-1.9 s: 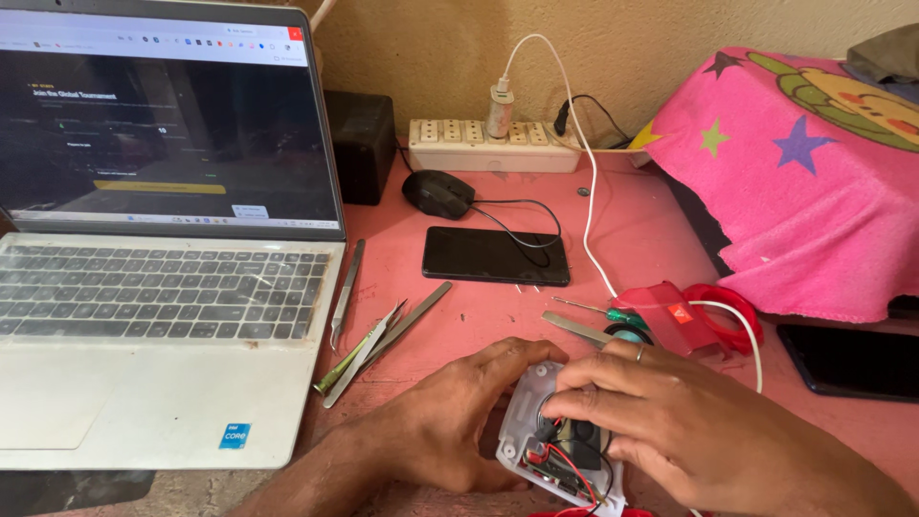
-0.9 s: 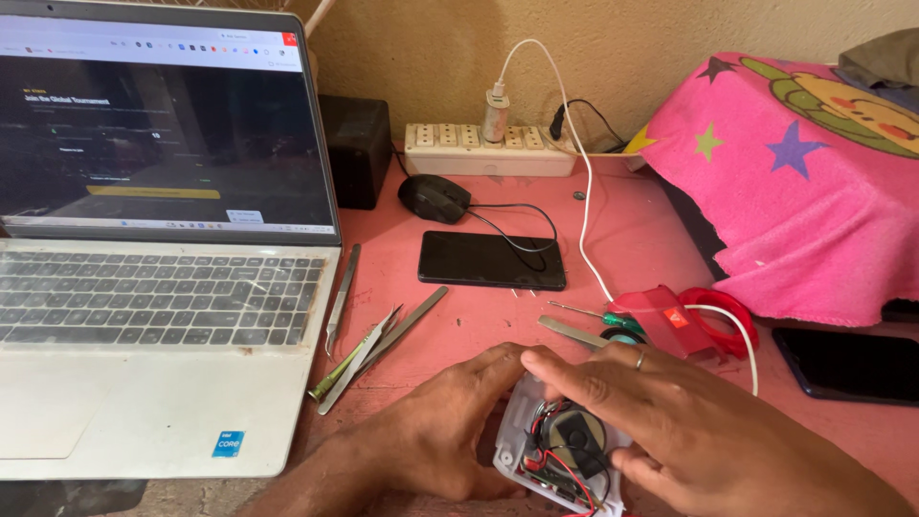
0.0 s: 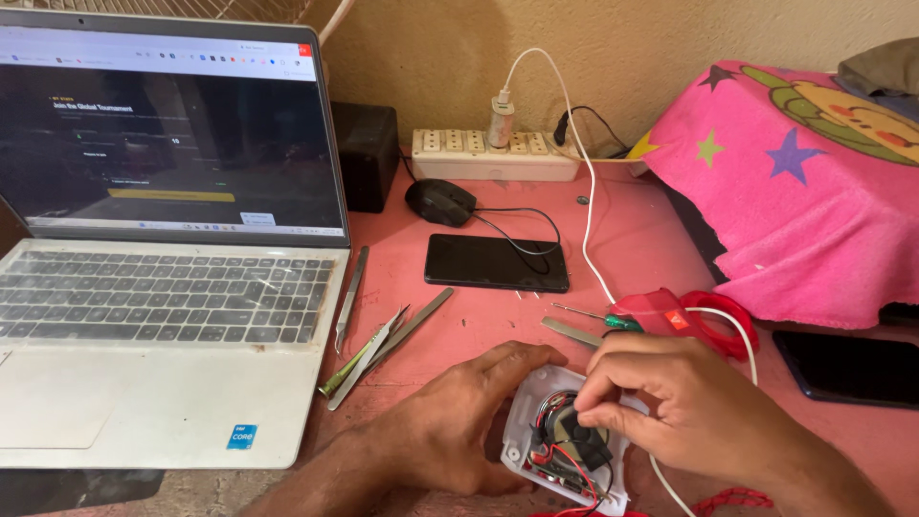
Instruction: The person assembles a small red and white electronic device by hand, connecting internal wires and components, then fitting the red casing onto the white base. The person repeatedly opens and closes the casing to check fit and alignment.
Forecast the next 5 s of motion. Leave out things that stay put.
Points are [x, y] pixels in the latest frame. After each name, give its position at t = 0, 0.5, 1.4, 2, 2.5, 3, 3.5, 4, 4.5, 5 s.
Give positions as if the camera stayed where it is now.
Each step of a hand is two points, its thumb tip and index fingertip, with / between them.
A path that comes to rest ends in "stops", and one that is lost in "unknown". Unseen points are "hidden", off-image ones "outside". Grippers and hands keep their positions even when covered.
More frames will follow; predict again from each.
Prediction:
left hand: [527, 489]/[558, 360] [525, 488]/[550, 353] [524, 503]/[553, 359] [528, 455]/[557, 364] [526, 460]/[560, 376] [520, 457]/[556, 372] [520, 460]/[561, 377] [536, 470]/[569, 372] [542, 470]/[559, 379] [535, 469]/[556, 386]
right hand: [587, 425]/[591, 409] [560, 449]/[543, 430] [566, 449]/[540, 437] [567, 458]/[555, 442] [600, 454]/[535, 437] [601, 492]/[587, 452] [593, 472]/[597, 453] [588, 490]/[573, 460] [569, 463]/[565, 445] [592, 470]/[569, 460]

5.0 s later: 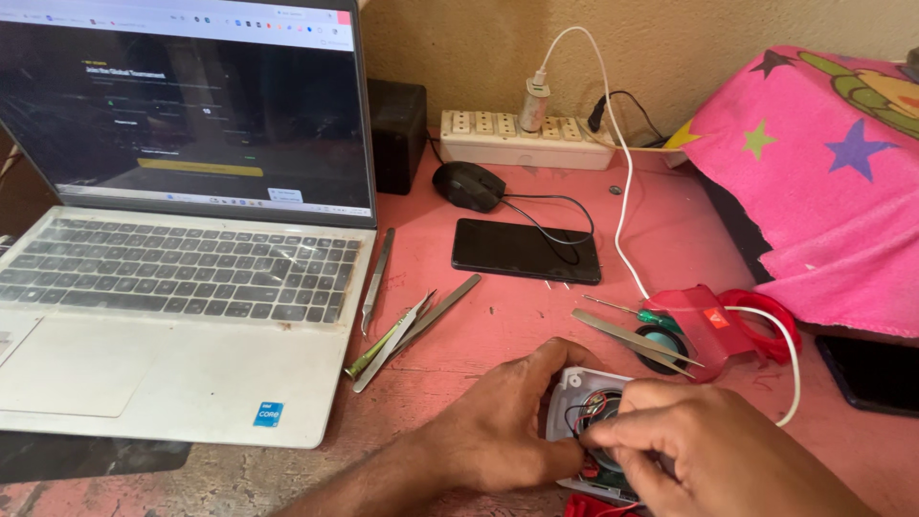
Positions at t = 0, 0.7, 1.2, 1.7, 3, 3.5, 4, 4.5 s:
white speaker base with wired components: [595, 437] [597, 431] [594, 427] [593, 425] [595, 423] [593, 423] [611, 425] [600, 424]
left hand: [573, 463]/[594, 378] [577, 460]/[570, 382] [574, 431]/[571, 373] [572, 450]/[574, 375] [585, 452]/[570, 372] [592, 459]/[562, 372] [586, 459]/[604, 383] [575, 461]/[594, 371]
right hand: [626, 466]/[601, 454] [611, 459]/[579, 436] [603, 462]/[593, 450] [601, 452]/[617, 443] [605, 442]/[588, 435] [609, 451]/[591, 413] [799, 298]/[675, 311] [665, 460]/[657, 425]

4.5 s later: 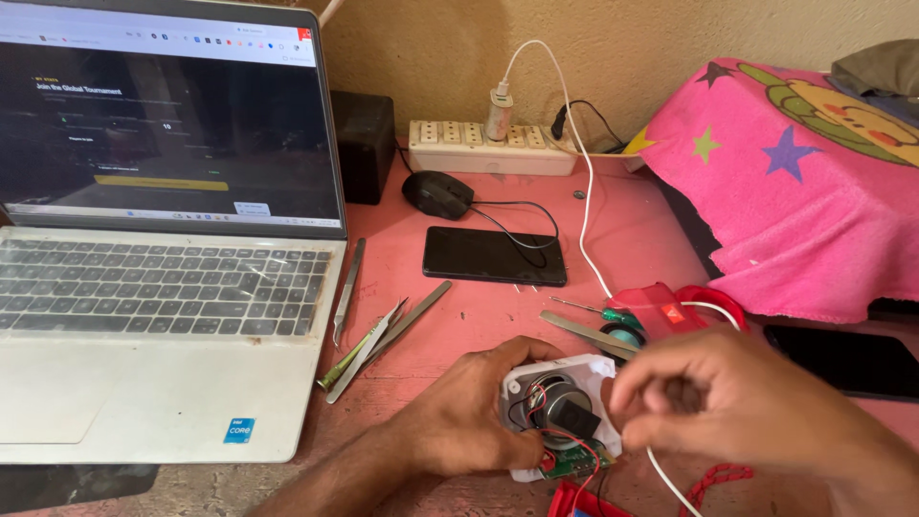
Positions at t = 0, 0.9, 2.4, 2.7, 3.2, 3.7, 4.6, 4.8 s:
white speaker base with wired components: [561, 418] [531, 409] [520, 449] [513, 451] [517, 451] [502, 426] [497, 427] [517, 396]
red plastic casing: [586, 504] hidden [582, 383] [580, 384] [583, 384] [578, 392] [559, 394] [587, 344]
left hand: [538, 454]/[555, 368] [511, 421]/[547, 366] [495, 461]/[551, 370] [495, 465]/[543, 361] [502, 460]/[519, 313] [491, 417]/[536, 350] [504, 410]/[537, 340] [498, 402]/[506, 334]
right hand: [622, 449]/[616, 416] outside/[630, 507] [658, 374]/[570, 317] [658, 373]/[576, 317] [661, 372]/[567, 316] [655, 425]/[564, 324] [616, 449]/[551, 330] [638, 382]/[582, 303]

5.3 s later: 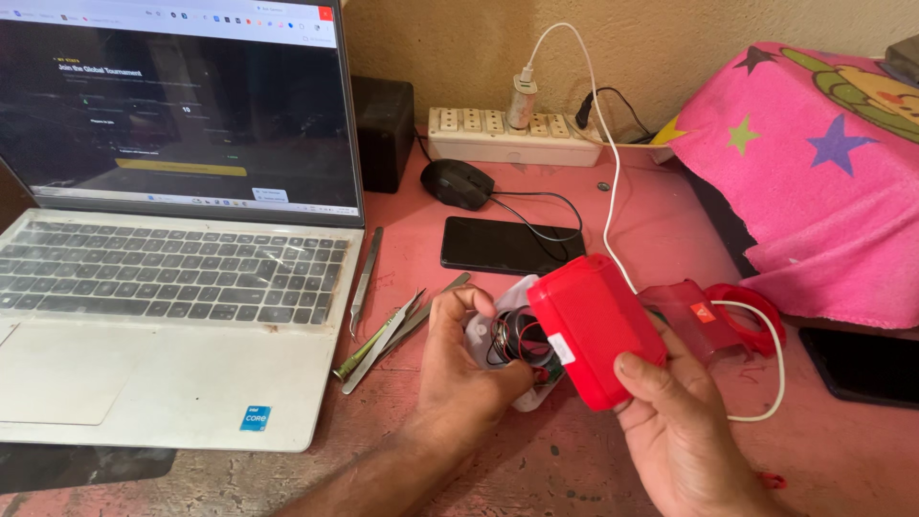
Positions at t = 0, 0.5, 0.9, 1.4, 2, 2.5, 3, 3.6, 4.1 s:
white speaker base with wired components: [515, 345] [523, 354] [524, 365] [526, 357] [520, 354] [539, 362] [542, 359] [534, 368] [529, 367]
red plastic casing: [596, 330] [602, 320] [599, 325] [600, 326] [580, 331] [596, 319] [607, 320] [583, 345] [589, 341]
left hand: [525, 377]/[489, 315] [526, 390]/[481, 279] [532, 404]/[475, 304] [546, 393]/[488, 280] [563, 384]/[483, 315] [542, 382]/[515, 305] [561, 378]/[521, 298] [574, 408]/[554, 302] [573, 408]/[544, 302]
right hand: [634, 355]/[612, 302] [634, 343]/[616, 296] [640, 347]/[614, 303] [664, 332]/[618, 314] [643, 336]/[598, 321] [662, 311]/[611, 317] [679, 310]/[623, 304] [641, 344]/[589, 315] [601, 421]/[591, 309]

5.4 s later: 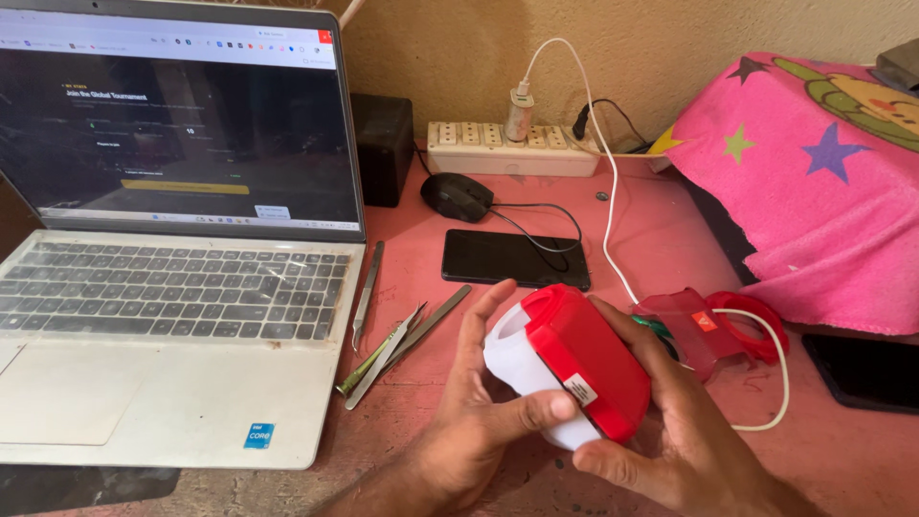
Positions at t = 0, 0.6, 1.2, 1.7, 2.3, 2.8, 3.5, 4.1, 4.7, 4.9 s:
white speaker base with wired components: [534, 379] [535, 411] [536, 418] [535, 416] [572, 427] [576, 450] [547, 457] [523, 452] [517, 436] [515, 442]
red plastic casing: [586, 360] [575, 376] [579, 386] [567, 375] [593, 378] [597, 394] [582, 410] [557, 390] [546, 371] [545, 373]
left hand: [561, 406]/[515, 286] [554, 369]/[540, 318] [547, 355]/[559, 335] [543, 349]/[538, 326] [519, 334]/[554, 299] [523, 341]/[567, 343] [501, 321]/[557, 343] [465, 313]/[531, 327] [456, 306]/[521, 316] [455, 310]/[515, 314]
right hand: [578, 463]/[586, 311] [544, 497]/[592, 319] [539, 497]/[590, 324] [532, 467]/[602, 339] [546, 477]/[622, 344] [553, 503]/[606, 354] [527, 493]/[596, 356] [550, 512]/[639, 409] [534, 501]/[561, 412] [542, 499]/[598, 412]

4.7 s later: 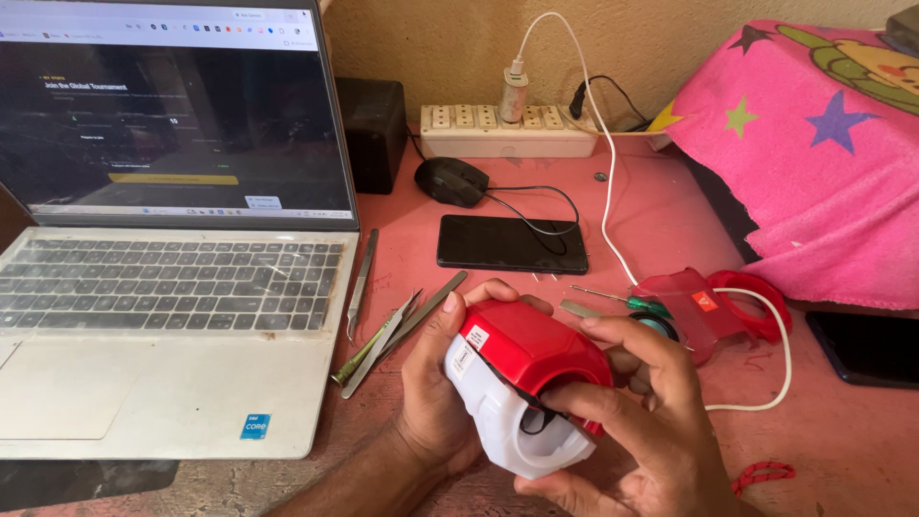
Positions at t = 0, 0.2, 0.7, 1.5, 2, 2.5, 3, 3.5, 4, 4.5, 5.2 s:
white speaker base with wired components: [508, 421] [505, 427] [497, 422] [496, 423] [494, 413] [496, 424] [494, 415] [496, 414] [505, 416] [495, 421] [496, 436]
red plastic casing: [537, 355] [535, 357] [529, 356] [528, 357] [521, 346] [529, 358] [527, 348] [529, 350] [538, 352] [532, 354] [565, 430]
left hand: [445, 292]/[512, 300] [444, 296]/[506, 297] [449, 303]/[499, 298] [446, 303]/[501, 298] [438, 297]/[487, 292] [446, 304]/[499, 298] [438, 289]/[500, 293] [441, 291]/[506, 296] [449, 293]/[514, 293] [448, 297]/[519, 274] [493, 307]/[521, 307]
right hand: [527, 485]/[552, 395] [534, 483]/[588, 395] [535, 489]/[554, 419] [520, 487]/[554, 408] [521, 476]/[550, 387] [516, 489]/[528, 399] [520, 484]/[545, 389] [520, 486]/[540, 397] [506, 474]/[550, 372] [520, 510]/[565, 398] [554, 499]/[567, 334]

